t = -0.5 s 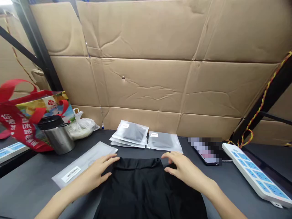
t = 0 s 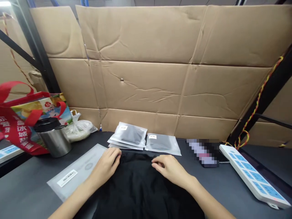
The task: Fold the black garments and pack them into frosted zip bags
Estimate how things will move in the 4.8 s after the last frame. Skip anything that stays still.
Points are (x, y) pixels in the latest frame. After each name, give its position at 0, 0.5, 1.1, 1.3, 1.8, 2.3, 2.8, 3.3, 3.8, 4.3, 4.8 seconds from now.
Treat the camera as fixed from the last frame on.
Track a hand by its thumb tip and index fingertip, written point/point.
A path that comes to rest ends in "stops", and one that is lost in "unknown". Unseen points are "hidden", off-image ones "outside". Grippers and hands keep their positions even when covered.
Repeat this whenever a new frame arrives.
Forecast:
black garment: hidden hidden hidden hidden hidden hidden (140, 171) (141, 181) (143, 185) (142, 184) (148, 173)
frosted zip bag: (162, 144) (162, 144) (160, 133) (142, 147) (145, 163) (138, 169) (140, 167) (139, 175) (138, 170) (84, 162) (82, 164)
left hand: (121, 156)/(123, 155) (126, 173)/(131, 158) (121, 162)/(122, 164) (123, 166)/(122, 150) (127, 184)/(134, 182) (113, 186)/(121, 186) (117, 187)/(123, 187) (125, 180)/(133, 191) (127, 174)/(133, 172) (67, 163)/(66, 169) (131, 183)/(129, 180)
right hand: (156, 163)/(153, 163) (167, 168)/(162, 161) (173, 138)/(168, 132) (162, 152)/(151, 146) (137, 183)/(134, 186) (163, 167)/(159, 167) (155, 176)/(149, 172) (151, 187)/(150, 186) (148, 188)/(139, 181) outside/(135, 191) (162, 167)/(162, 168)

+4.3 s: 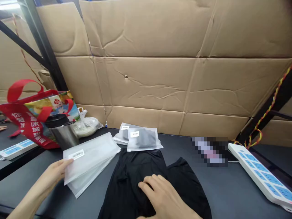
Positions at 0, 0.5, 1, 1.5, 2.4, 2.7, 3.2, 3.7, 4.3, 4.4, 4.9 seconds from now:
black garment: (147, 179) (153, 169) (153, 180) (154, 176) (152, 190) (150, 187) (150, 183) (144, 182) stops
frosted zip bag: (143, 139) (143, 139) (143, 139) (143, 139) (143, 139) (143, 139) (143, 139) (148, 139) (153, 119) (156, 129) (162, 155)
left hand: (76, 157)/(75, 162) (136, 178)/(134, 175) (136, 178)/(137, 177) (125, 155)/(125, 154) (116, 166)/(124, 157) (124, 148)/(124, 148) (133, 152)/(134, 155) (136, 144)/(132, 148) (140, 117)/(138, 120) (141, 127)/(140, 130) (141, 164)/(146, 165)
right hand: outside/(140, 186) (167, 164)/(167, 164) (170, 164)/(170, 162) (188, 162)/(191, 153) (177, 175)/(170, 160) (164, 157)/(164, 161) (178, 159)/(178, 165) (155, 172)/(150, 159) (160, 160)/(156, 152) (162, 157)/(159, 150) (152, 164)/(148, 158)

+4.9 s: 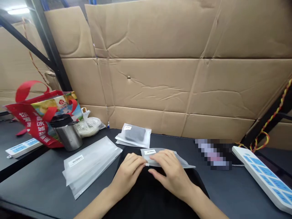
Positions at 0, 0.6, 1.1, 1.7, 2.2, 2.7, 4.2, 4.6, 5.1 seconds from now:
black garment: hidden hidden hidden (166, 162) (167, 164) (158, 175) (157, 171) (154, 185) (151, 181)
frosted zip bag: (164, 158) (156, 153) (157, 154) (159, 157) (160, 143) (89, 157) stops
left hand: (143, 165)/(148, 167) (136, 158)/(139, 158) (140, 159)/(143, 159) (148, 170)/(149, 162) (146, 148)/(150, 145) (84, 149)/(76, 144) (111, 188)/(117, 186) (120, 159)/(127, 155) (143, 173)/(151, 161)
right hand: (154, 166)/(150, 159) (180, 160)/(175, 158) (174, 163)/(167, 161) (172, 162)/(167, 160) (167, 177)/(160, 176) (153, 188)/(149, 181) (204, 175)/(202, 174) (172, 167)/(164, 158) (180, 182)/(180, 190)

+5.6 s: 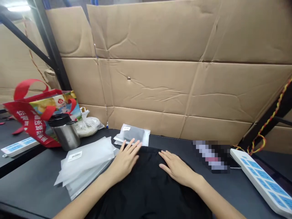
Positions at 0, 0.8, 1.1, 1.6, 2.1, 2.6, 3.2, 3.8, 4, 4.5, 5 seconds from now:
black garment: hidden hidden hidden hidden hidden hidden (162, 173) (164, 168) (170, 168) (153, 192) (173, 183)
frosted zip bag: (135, 134) (130, 134) (141, 136) (150, 161) (174, 165) (163, 164) (158, 165) (159, 162) (144, 145) (91, 157) (91, 157)
left hand: (137, 155)/(143, 144) (152, 176)/(153, 160) (134, 152)/(133, 144) (142, 155)/(143, 157) (143, 167)/(144, 172) (142, 162)/(144, 165) (148, 170)/(152, 172) (152, 153)/(154, 164) (134, 141)/(135, 142) (90, 148)/(85, 140) (150, 218)/(158, 181)
right hand: (159, 165)/(158, 154) (128, 145)/(129, 139) (158, 129)/(154, 128) (162, 152)/(158, 147) (148, 167)/(148, 170) (190, 163)/(187, 159) (171, 179)/(168, 176) (176, 168)/(167, 165) (196, 171)/(182, 162) (156, 212)/(157, 185) (188, 168)/(190, 163)

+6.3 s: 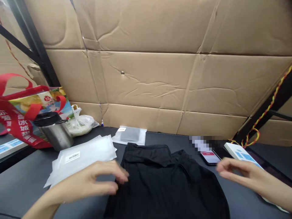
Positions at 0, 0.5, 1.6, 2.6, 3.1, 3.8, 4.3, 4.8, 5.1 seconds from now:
black garment: (164, 186) (160, 182) (155, 190) stops
black garment: hidden hidden hidden hidden (159, 158) (172, 143) (172, 177) (169, 172) (175, 166)
frosted zip bag: (130, 136) (130, 136) (150, 125) (161, 154) (160, 157) (151, 150) (91, 149) stops
left hand: (113, 190)/(121, 179) (133, 146)/(134, 142) (133, 166)/(132, 147) (137, 156)/(139, 159) (139, 159)/(141, 161) (142, 151)/(144, 153) (68, 159)/(71, 154) (80, 165)/(81, 165) (120, 167)/(122, 160)
right hand: (203, 176)/(202, 172) (175, 150)/(174, 149) (163, 122)/(158, 121) (188, 155)/(185, 155) (173, 167)/(168, 169) (186, 137)/(182, 135) (167, 196)/(164, 177) (175, 161)/(175, 162) (192, 160)/(192, 155)

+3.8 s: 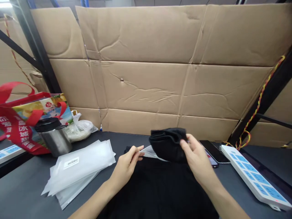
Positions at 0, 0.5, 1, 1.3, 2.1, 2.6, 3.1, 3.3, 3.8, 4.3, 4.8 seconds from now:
black garment: (169, 145) (170, 179) (167, 173) (173, 168) (172, 158) (158, 173) (160, 189) (157, 190) (154, 181) (156, 178) (156, 177)
frosted zip bag: (150, 153) (92, 154) stops
left hand: (141, 154)/(143, 156) (70, 163)/(72, 159) (80, 170)/(81, 170) (120, 170)/(122, 164) (147, 156)/(145, 155) (131, 155)/(134, 154) (107, 201)/(115, 190) (121, 164)/(128, 159) (137, 167)/(142, 156) (128, 152)/(134, 147) (127, 153)/(131, 147)
right hand: (182, 140)/(178, 137) (166, 198)/(162, 179) (172, 162)/(172, 163) (188, 162)/(188, 157) (194, 146)/(195, 142) (183, 157)/(181, 156) (196, 182)/(194, 183) (169, 164)/(162, 159) (175, 168)/(172, 158) (184, 151)/(180, 150) (183, 155)/(181, 153)

